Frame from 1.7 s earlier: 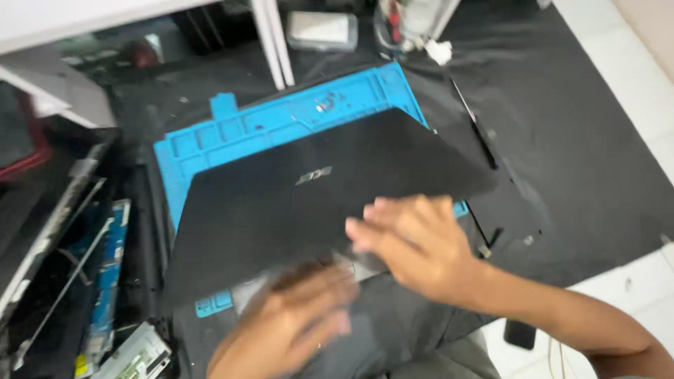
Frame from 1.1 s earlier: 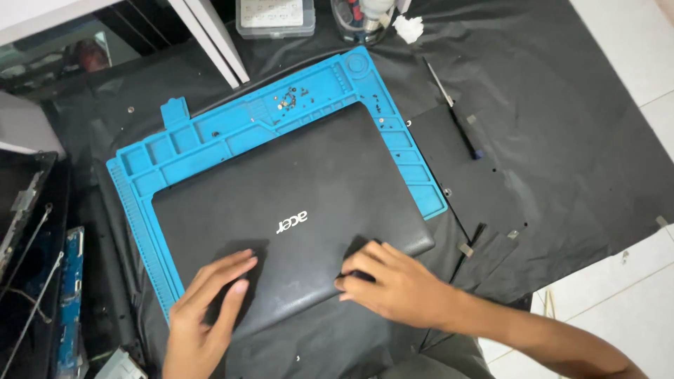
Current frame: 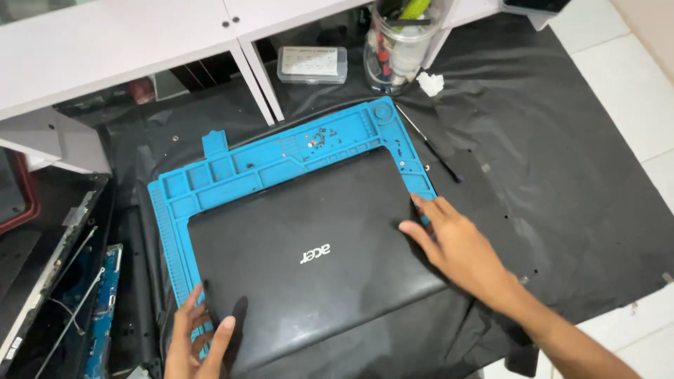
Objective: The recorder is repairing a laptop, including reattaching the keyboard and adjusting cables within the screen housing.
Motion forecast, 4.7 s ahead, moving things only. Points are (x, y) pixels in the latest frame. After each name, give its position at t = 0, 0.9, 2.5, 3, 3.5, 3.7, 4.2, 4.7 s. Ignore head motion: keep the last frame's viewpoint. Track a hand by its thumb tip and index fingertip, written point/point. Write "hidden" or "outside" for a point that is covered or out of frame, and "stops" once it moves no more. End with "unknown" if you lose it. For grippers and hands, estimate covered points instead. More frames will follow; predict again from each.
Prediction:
black Acer laptop: (314, 256) (383, 229) (600, 128) (467, 170) stops
black laptop screen housing: (37, 258) (37, 258) (37, 258) (37, 258) (37, 258) (37, 258) (37, 258) outside
left hand: (221, 319)/(189, 292) (275, 278)/(253, 240) (499, 117)/(507, 90) (307, 198)/(308, 179) (153, 309)/(151, 287) (128, 333)/(129, 310) outside outside
right hand: (407, 219)/(415, 198) (482, 230)/(488, 215) (598, 229)/(617, 248) unknown

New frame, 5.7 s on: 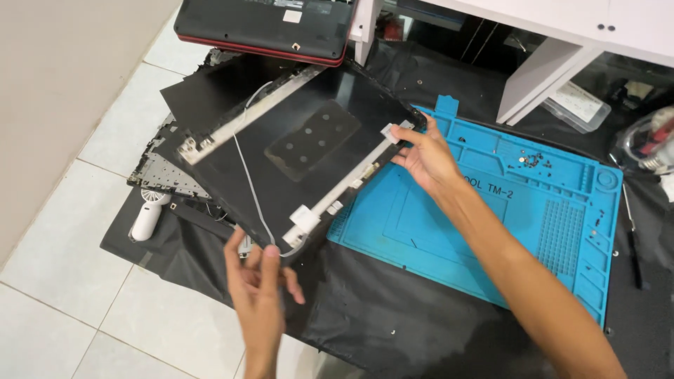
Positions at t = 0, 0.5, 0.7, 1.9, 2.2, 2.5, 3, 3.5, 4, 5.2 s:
black laptop screen housing: (302, 153) (405, 202) (483, 252) (492, 296) (486, 296) (481, 296) (465, 281) (474, 291) (511, 297) (535, 327)
thin white antenna cable: (247, 179) (389, 249) (475, 317) (603, 309) (622, 308) (614, 313) (664, 298) outside outside outside
left hand: (273, 249)/(251, 225) (275, 262)/(293, 250) (285, 233)/(300, 222) (451, 224)/(451, 200) (516, 236)/(519, 213) (550, 246)/(556, 215) (562, 217)/(573, 198) (582, 239)/(597, 217) (589, 208)/(569, 215) (600, 225)/(611, 216)
right hand: (396, 130)/(408, 111) (489, 149)/(488, 145) (526, 154)/(525, 145) (500, 212)/(487, 193) (629, 269)/(652, 252) (595, 272)/(640, 252) (629, 263)/(669, 188) (620, 236)/(624, 221) (658, 225)/outside (646, 235)/(664, 227)

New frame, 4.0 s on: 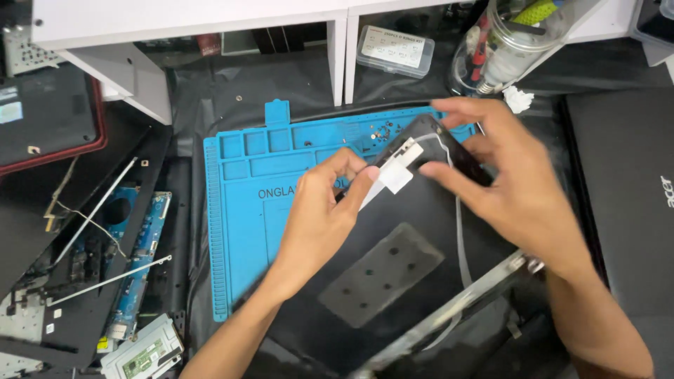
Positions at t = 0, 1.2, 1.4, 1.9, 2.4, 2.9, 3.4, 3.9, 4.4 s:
black laptop screen housing: (379, 274) (409, 292) (414, 296) (411, 299) (415, 304) (416, 306) (412, 308) stops
thin white antenna cable: (459, 216) (410, 178) (426, 184) (403, 180) (409, 184) (410, 180) (426, 193) (418, 171) (418, 175)
left hand: (377, 177)/(370, 187) (393, 188)/(397, 176) (398, 190)/(398, 184) (396, 191)/(404, 171) (397, 195)/(406, 184) (400, 200)/(410, 187) (392, 192)/(397, 191) (386, 185)/(401, 169) (388, 177)/(400, 177)
right hand: (423, 174)/(435, 114) (422, 186)/(429, 174) (417, 189)/(420, 178) (415, 188)/(413, 174) (425, 196)/(429, 182) (419, 183)/(425, 172) (406, 189)/(412, 175) (426, 186)/(428, 166) (421, 189)/(419, 168)

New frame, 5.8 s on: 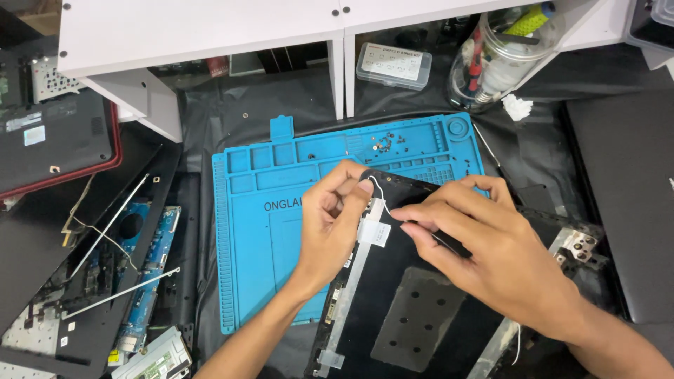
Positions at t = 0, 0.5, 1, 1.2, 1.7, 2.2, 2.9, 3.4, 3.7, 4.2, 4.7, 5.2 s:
black laptop screen housing: (421, 314) (424, 314) (423, 315) (425, 315) (424, 311) (421, 311) (411, 306) (409, 306) (411, 307) (421, 315) stops
thin white antenna cable: (392, 214) (403, 203) (379, 204) (396, 212) (399, 199) (392, 199) (375, 179) (386, 190) (388, 191) (406, 188) (417, 204) (416, 203)
left hand: (368, 183)/(372, 193) (368, 185)/(379, 189) (370, 188)/(378, 193) (370, 185)/(380, 191) (366, 184)/(377, 186) (368, 184)/(379, 188) (358, 179)/(364, 188) (362, 179)/(363, 187) (354, 175)/(362, 185) (383, 191)/(394, 189) (384, 191)/(394, 192) (388, 191)/(390, 196)
right hand: (410, 241)/(402, 215) (420, 223)/(404, 190) (415, 248)/(392, 222) (415, 229)/(400, 202) (423, 219)/(412, 199) (415, 216)/(402, 198) (402, 224)/(382, 190) (400, 222)/(386, 185) (404, 219)/(390, 188) (407, 203)/(416, 190) (406, 209)/(418, 201) (400, 203)/(416, 197)

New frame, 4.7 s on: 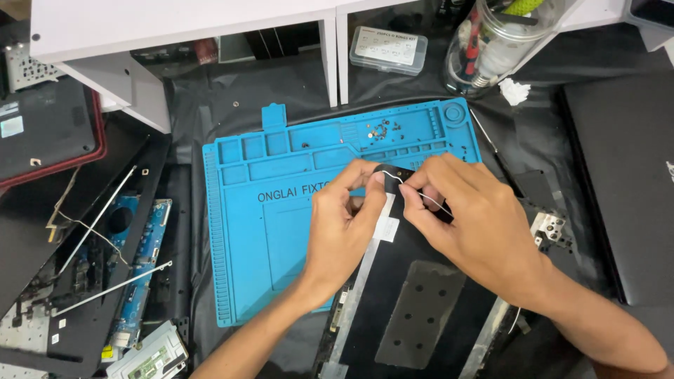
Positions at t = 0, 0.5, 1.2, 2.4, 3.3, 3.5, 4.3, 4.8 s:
black laptop screen housing: (421, 308) (422, 306) (430, 242) (396, 232) (449, 262) (452, 267) (454, 273) (455, 273)
thin white antenna cable: (416, 192) (415, 191) (421, 129) (422, 112) (402, 144) (398, 155) (376, 177) (381, 178)
left hand: (382, 179)/(392, 180) (386, 179)/(388, 184) (327, 143)/(323, 155) (283, 125)/(286, 133) (350, 157)/(348, 153) (358, 170)/(370, 161) (362, 174)/(369, 182) (370, 182)/(365, 185)
right hand: (405, 197)/(417, 189) (399, 191)/(414, 185) (465, 140)/(464, 126) (478, 149)/(484, 131) (413, 178)/(416, 154) (408, 168)/(412, 153) (399, 195)/(391, 180) (398, 195)/(390, 180)

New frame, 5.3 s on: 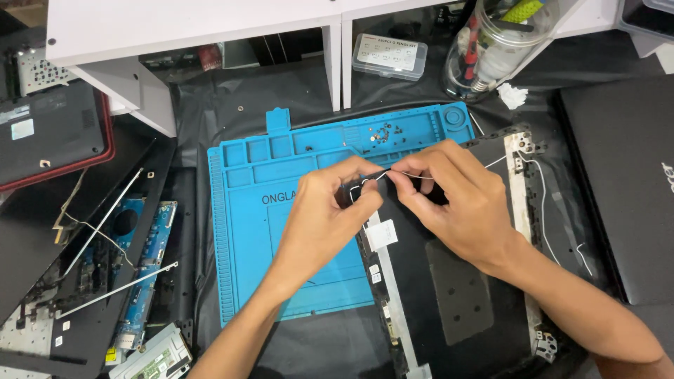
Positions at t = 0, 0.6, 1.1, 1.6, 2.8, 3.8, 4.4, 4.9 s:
black laptop screen housing: (456, 276) (453, 278) (441, 277) (431, 285) (423, 293) (406, 236) (406, 241) (412, 251)
thin white antenna cable: (398, 173) (398, 180) (388, 180) (370, 191) (358, 201) (414, 150) (400, 154) (416, 164)
left hand: (378, 190)/(383, 182) (374, 190)/(374, 191) (366, 188)/(378, 173) (349, 202)/(348, 199) (341, 214)/(343, 203) (307, 166)/(305, 152) (305, 173)/(304, 158) (310, 187)/(304, 169)
right hand: (398, 180)/(404, 165) (399, 191)/(405, 179) (399, 190)/(404, 178) (389, 195)/(390, 184) (380, 207)/(371, 195) (446, 140)/(447, 82) (423, 195)/(424, 113) (431, 132)/(460, 112)

